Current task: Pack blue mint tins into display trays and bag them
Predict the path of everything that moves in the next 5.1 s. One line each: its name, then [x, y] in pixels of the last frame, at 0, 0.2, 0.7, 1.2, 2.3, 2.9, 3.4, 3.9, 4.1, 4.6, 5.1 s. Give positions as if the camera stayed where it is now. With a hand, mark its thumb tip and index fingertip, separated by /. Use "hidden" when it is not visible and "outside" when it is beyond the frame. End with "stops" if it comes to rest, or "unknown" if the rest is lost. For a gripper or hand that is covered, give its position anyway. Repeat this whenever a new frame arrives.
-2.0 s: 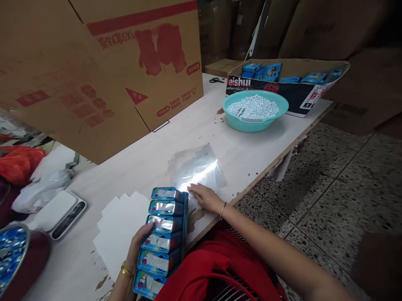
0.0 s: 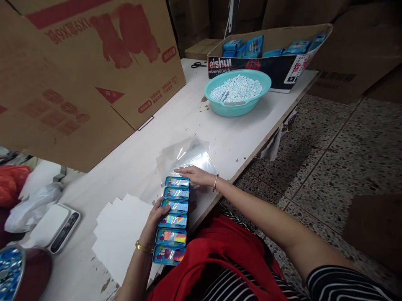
display tray of blue mint tins: [173, 219] [171, 218] [171, 217] [169, 219] [177, 202] stops
clear plastic bag: [188, 159] [194, 158] [199, 157] [198, 158] [194, 154] [188, 153] [184, 153] [181, 155] [178, 153] [183, 160] [168, 201]
left hand: [168, 204]/[168, 195] [168, 203]/[168, 196] [168, 203]/[170, 197] [166, 206]/[168, 198] [171, 185]/[174, 183] [171, 165]/[172, 168] [170, 167]/[169, 169] [167, 166]/[166, 171] [165, 169]/[164, 175] [168, 180]/[168, 186] [160, 232]/[163, 238]
right hand: [178, 175]/[172, 173] [188, 180]/[180, 176] [189, 179]/[188, 172] [190, 170]/[192, 173] [191, 165]/[189, 164] [197, 166]/[197, 170] [192, 162]/[195, 168] [191, 165]/[191, 170] [190, 169]/[190, 175] [195, 180]/[197, 185] [191, 221]/[194, 225]

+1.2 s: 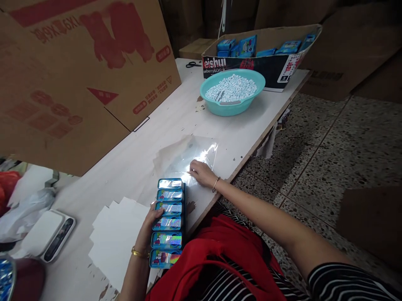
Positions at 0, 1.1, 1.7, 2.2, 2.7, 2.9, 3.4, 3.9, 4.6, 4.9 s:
display tray of blue mint tins: [168, 222] [176, 204] stops
clear plastic bag: [196, 159] [192, 155] [186, 154] [182, 154] [179, 156] [176, 155] [181, 161] [167, 203] [155, 212] [157, 211]
left hand: [165, 208]/[167, 200] [169, 187]/[172, 185] [169, 166]/[170, 169] [168, 168]/[167, 171] [165, 168]/[165, 173] [163, 171]/[163, 177] [167, 181]/[167, 188] [160, 235]/[162, 241] [155, 255]/[159, 267] [168, 251]/[158, 238]
right hand: [189, 171]/[191, 174] [190, 166]/[187, 165] [196, 167]/[195, 171] [190, 164]/[193, 169] [189, 167]/[190, 172] [189, 170]/[189, 176] [194, 181]/[196, 186] [191, 223]/[194, 226] [190, 229]/[193, 232] [181, 236]/[177, 213]

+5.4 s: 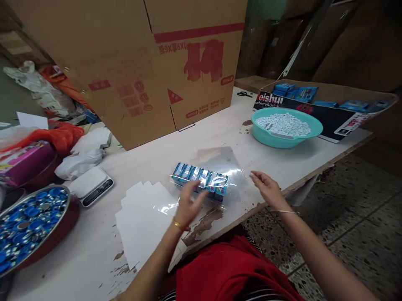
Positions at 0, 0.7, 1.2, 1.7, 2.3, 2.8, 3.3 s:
display tray of blue mint tins: [200, 181] [195, 177] [196, 179] [198, 179] [203, 178] [207, 178] [113, 286]
clear plastic bag: [205, 181] [200, 176] [199, 178] [200, 178] [206, 177] [208, 175] outside
left hand: [205, 192]/[202, 183] [178, 183]/[181, 177] [177, 186]/[181, 183] [178, 186]/[182, 183] [174, 168]/[177, 169] [181, 163]/[177, 166] outside
right hand: [251, 175]/[248, 173] [208, 193]/[213, 162] [210, 191]/[209, 164] [211, 192]/[210, 165] [241, 164]/[239, 163] [239, 172]/[241, 185] [158, 224]/[170, 230]

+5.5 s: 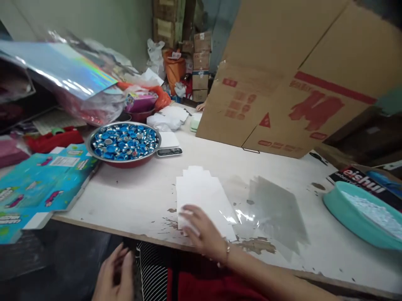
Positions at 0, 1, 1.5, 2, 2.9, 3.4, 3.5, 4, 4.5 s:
clear plastic bag: [237, 213] [237, 213] [237, 213] [249, 208] [267, 211] stops
white and blue cardboard tray blank: [202, 199] [202, 199] [202, 199] [207, 204] [205, 204] [207, 205] stops
left hand: [128, 255]/[125, 248] [195, 209]/[184, 196] [222, 266]/[221, 245] [214, 247]/[214, 246] [216, 238]/[213, 232] [222, 239]/[219, 231] [225, 242]/[222, 235] [243, 293]/[252, 271] [208, 258]/[218, 238]
right hand: [183, 229]/[176, 215] [235, 217]/[235, 201] [253, 254]/[252, 226] [272, 227]/[269, 214] [228, 232]/[227, 222] [224, 251]/[223, 226] [228, 248]/[223, 235] [232, 240]/[236, 246] [240, 246]/[238, 246]

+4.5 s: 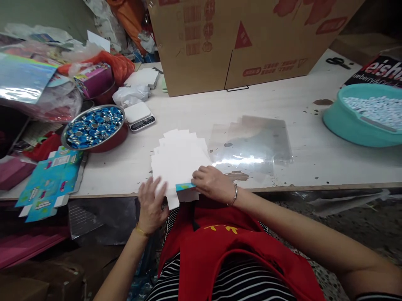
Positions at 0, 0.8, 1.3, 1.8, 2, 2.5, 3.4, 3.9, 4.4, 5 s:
white and blue cardboard tray blank: [180, 164] [184, 162] [184, 162] [186, 161] [184, 159] [184, 157] [182, 156] [180, 155] [184, 155] [192, 174]
left hand: [170, 200]/[170, 185] [170, 203]/[177, 201] [169, 196]/[173, 196] [181, 189]/[187, 191] [189, 184]/[188, 190] [197, 182]/[198, 181] [195, 194]/[176, 175] [189, 184]/[191, 187] [190, 184]/[190, 186] unknown
right hand: [192, 186]/[194, 186] [210, 194]/[208, 195] [212, 184]/[211, 186] [212, 185]/[205, 188] [210, 185]/[203, 187] [208, 188]/[199, 182] [198, 184]/[193, 180] [198, 181]/[197, 185] [198, 173]/[205, 152] [216, 164]/[205, 156]

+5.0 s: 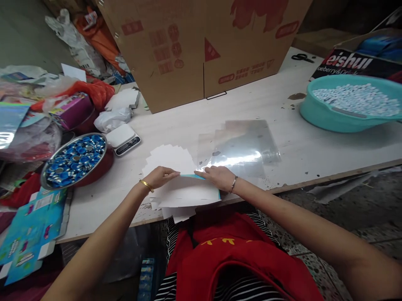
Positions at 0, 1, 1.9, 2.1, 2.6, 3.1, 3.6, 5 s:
white and blue cardboard tray blank: [187, 190] [188, 189] [191, 186] [191, 186] [192, 186] [193, 184] [193, 185] [196, 181]
right hand: [208, 178]/[196, 171] [203, 174]/[200, 175] [203, 198]/[198, 190] [205, 194]/[200, 192] [210, 192]/[202, 189] [206, 192]/[202, 186] [205, 193]/[204, 186] [218, 202]/[209, 200]

